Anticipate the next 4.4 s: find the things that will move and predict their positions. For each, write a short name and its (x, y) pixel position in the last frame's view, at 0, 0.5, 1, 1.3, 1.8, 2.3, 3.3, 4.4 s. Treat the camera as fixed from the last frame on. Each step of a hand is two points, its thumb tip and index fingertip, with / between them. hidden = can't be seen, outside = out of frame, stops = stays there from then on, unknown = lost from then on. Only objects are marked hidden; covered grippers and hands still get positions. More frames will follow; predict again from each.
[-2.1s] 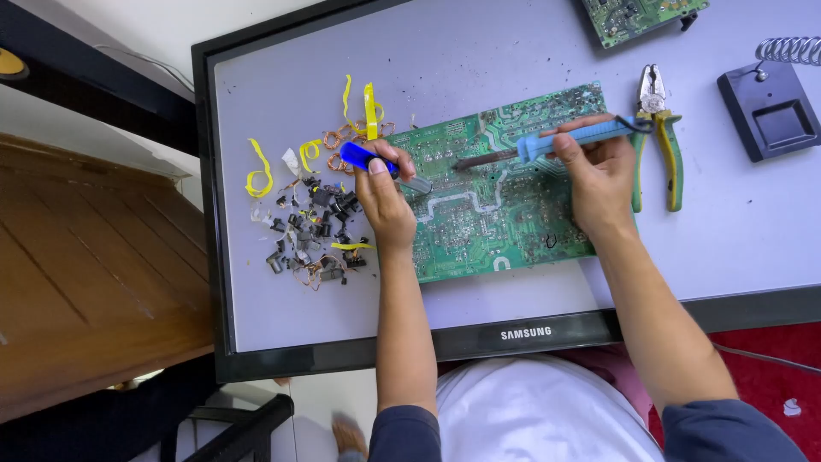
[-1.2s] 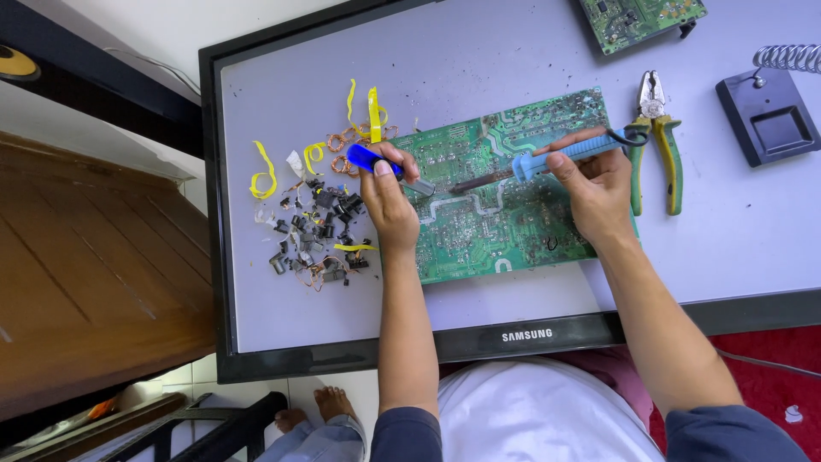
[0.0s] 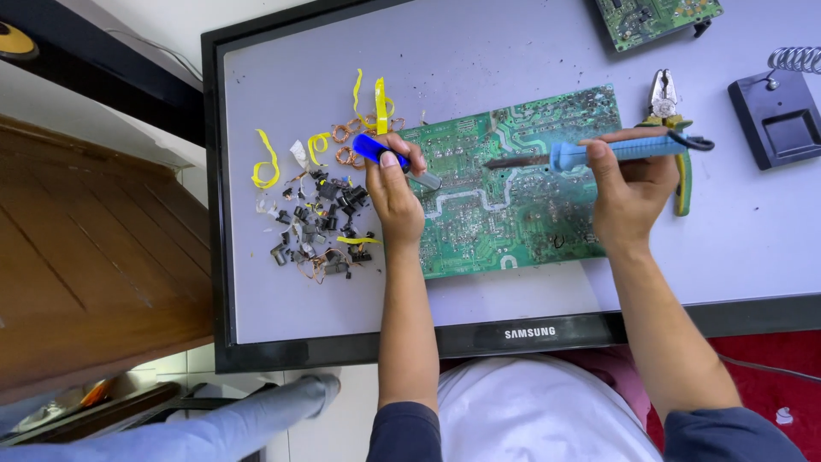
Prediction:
blue soldering iron: (577, 155) (541, 172) (536, 174) (520, 183) (517, 186) (515, 187) (517, 191) (536, 185)
blue and grey desoldering pump: (396, 163) (395, 165) (395, 166) (394, 166) (394, 165) (394, 164) (396, 166) (384, 202)
left hand: (388, 155)/(408, 153) (385, 158)/(407, 156) (385, 158)/(404, 156) (383, 159)/(404, 156) (383, 158)/(403, 156) (382, 158)/(404, 156) (384, 158)/(406, 157) (372, 193)/(390, 186)
right hand: (594, 141)/(609, 140) (553, 157)/(561, 154) (545, 163)/(555, 159) (526, 178)/(532, 168) (526, 180)/(531, 171) (525, 178)/(529, 171) (525, 183)/(542, 175) (543, 171)/(567, 155)

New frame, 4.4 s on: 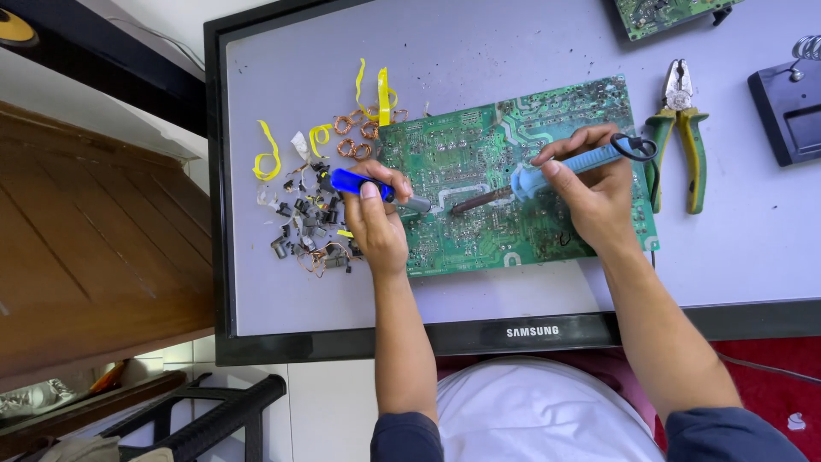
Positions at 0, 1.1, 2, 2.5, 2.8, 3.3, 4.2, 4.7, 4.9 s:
blue soldering iron: (539, 177) (520, 179) (517, 181) (484, 183) (493, 168) (541, 151) (605, 145) (597, 137) (599, 125)
blue and grey desoldering pump: (381, 193) (376, 194) (385, 183) (372, 189) (358, 186) (385, 186) (412, 200) (424, 179) (431, 180)
left hand: (368, 183)/(387, 176) (335, 197)/(371, 177) (378, 172)/(397, 174) (362, 180)/(374, 174) (371, 172)/(351, 160) (403, 174)/(389, 162) (349, 206)/(415, 208) (418, 171)/(443, 177) (430, 172)/(450, 170)
right hand: (547, 163)/(572, 147) (539, 166)/(548, 156) (531, 169)/(547, 160) (478, 178)/(496, 171) (488, 163)/(501, 154) (554, 129)/(572, 133) (636, 121)/(639, 124) (626, 113)/(631, 115) (626, 101)/(631, 101)

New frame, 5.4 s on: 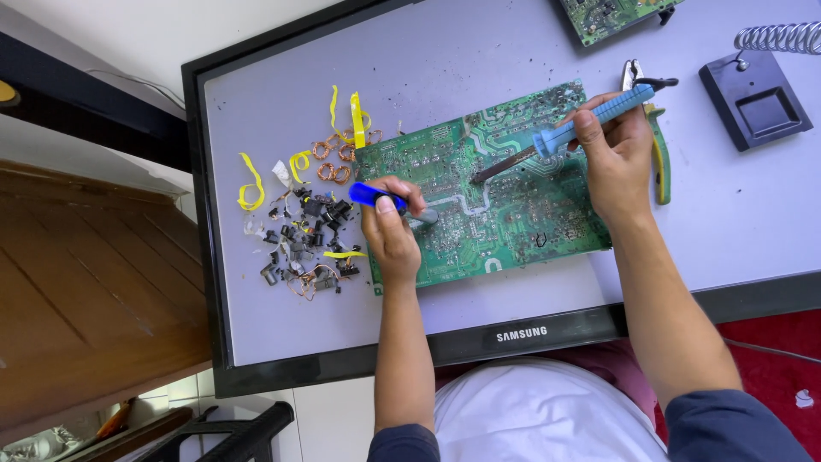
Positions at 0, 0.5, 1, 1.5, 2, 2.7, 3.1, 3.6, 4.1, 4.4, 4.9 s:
blue soldering iron: (561, 136) (543, 149) (564, 150) (552, 152) (555, 149) (574, 146) (573, 135) (565, 141) (567, 142) (567, 141) (552, 146)
blue and grey desoldering pump: (394, 205) (386, 204) (381, 207) (382, 207) (399, 171) (432, 164) (406, 168) (407, 179) (414, 169) stops
left hand: (383, 197)/(408, 195) (371, 196)/(393, 191) (363, 202)/(387, 194) (367, 202)/(389, 195) (409, 162)/(402, 153) (449, 150)/(440, 150) (423, 156)/(415, 152) (376, 174)/(426, 188) (405, 161)/(439, 169) (407, 154)/(425, 148) (404, 158)/(425, 153)
right hand: (581, 108)/(586, 111) (543, 137)/(555, 129) (582, 124)/(593, 126) (564, 132)/(577, 132) (566, 134)/(577, 129) (594, 121)/(605, 121) (594, 115)/(600, 119) (584, 121)/(592, 125) (590, 118)/(597, 123) (586, 117)/(593, 124) (553, 136)/(567, 128)

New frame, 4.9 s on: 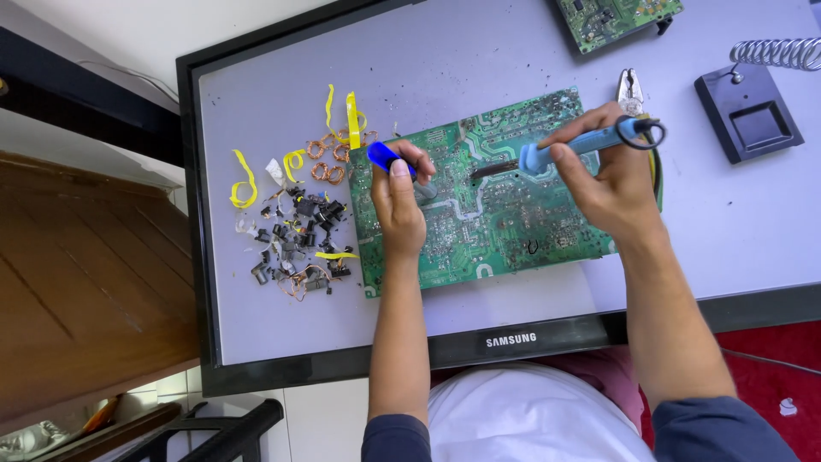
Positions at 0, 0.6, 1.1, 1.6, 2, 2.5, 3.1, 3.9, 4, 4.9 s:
blue soldering iron: (546, 155) (477, 129) (494, 119) (561, 143) (575, 154) (578, 137) (564, 140) (559, 140) (557, 141) (461, 105)
blue and grey desoldering pump: (403, 172) (382, 147) (406, 149) (419, 148) (427, 151) (409, 155) (387, 163) (388, 163) (389, 163) (378, 158)
left hand: (398, 162)/(419, 158) (372, 141)/(386, 131) (416, 136)/(402, 123) (430, 137)/(417, 125) (441, 141)/(432, 131) (427, 144)/(419, 134) (377, 148)/(393, 144) (375, 150)/(394, 145) (377, 150)/(395, 145) (382, 144)/(365, 134)
right hand: (548, 145)/(562, 138) (465, 131)/(475, 121) (474, 96)/(506, 102) (579, 143)/(574, 136) (585, 136)/(585, 133) (596, 111)/(596, 114) (583, 113)/(584, 123) (577, 116)/(583, 123) (567, 119)/(573, 124) (442, 90)/(457, 94)

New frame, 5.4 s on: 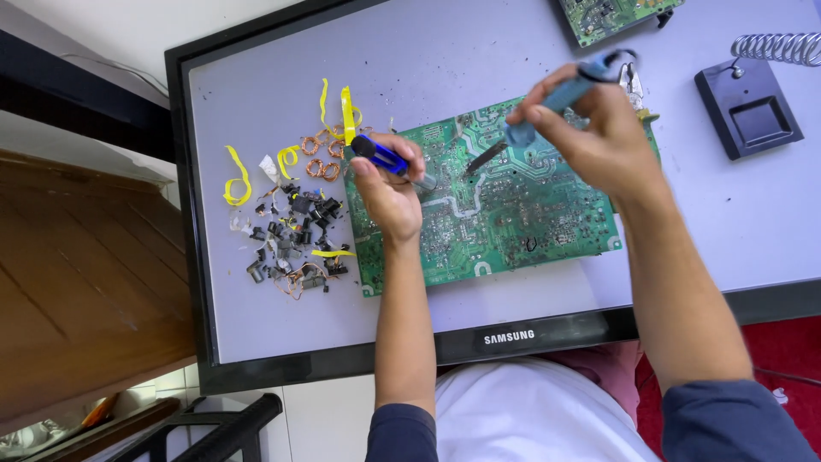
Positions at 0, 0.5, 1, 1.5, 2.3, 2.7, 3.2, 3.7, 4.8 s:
blue soldering iron: (532, 122) (550, 129) (556, 144) (573, 133) (572, 126) (561, 127) (577, 135) (559, 125) (556, 125)
blue and grey desoldering pump: (398, 166) (406, 156) (399, 156) (414, 145) (436, 146) (394, 155) (391, 163) stops
left hand: (361, 161)/(407, 159) (407, 151)/(425, 150) (396, 149)/(412, 147) (412, 137)/(423, 128) (460, 140)/(453, 129) (382, 147)/(401, 141) (362, 163)/(399, 155) (362, 165)/(405, 161) (356, 167)/(401, 164)
right hand: (524, 115)/(524, 107) (559, 119)/(573, 104) (577, 149)/(581, 115) (588, 104)/(603, 95) (584, 94)/(590, 104) (571, 101)/(579, 107) (584, 98)/(591, 105) (574, 96)/(577, 104) (565, 98)/(581, 101)

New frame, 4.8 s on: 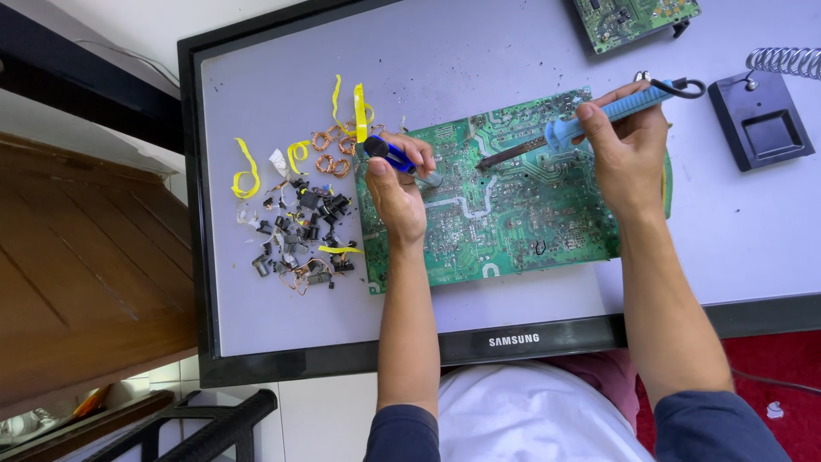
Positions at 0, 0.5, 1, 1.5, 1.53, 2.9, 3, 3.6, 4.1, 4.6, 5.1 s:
blue soldering iron: (572, 128) (553, 108) (502, 111) (549, 99) (553, 99) (586, 140) (591, 138) (595, 138) (580, 142) (579, 146) (558, 144)
blue and grey desoldering pump: (405, 164) (405, 165) (402, 161) (410, 160) (411, 160) (441, 131) (443, 130) (464, 126) (402, 151) (393, 176) (400, 169)
left hand: (375, 162)/(418, 161) (373, 161)/(416, 161) (369, 159)/(413, 158) (398, 150)/(435, 165) (400, 150)/(437, 164) (434, 122)/(455, 113) (436, 122)/(456, 113) (488, 124)/(487, 113) (418, 133)/(412, 123) (336, 175)/(403, 175) (378, 159)/(420, 168)
right hand: (583, 102)/(598, 106) (546, 83)/(564, 89) (484, 96)/(496, 100) (551, 64)/(569, 97) (558, 66)/(574, 101) (613, 110)/(605, 125) (616, 110)/(607, 126) (619, 107)/(611, 124) (596, 111)/(586, 129) (601, 115)/(594, 131) (573, 121)/(568, 133)

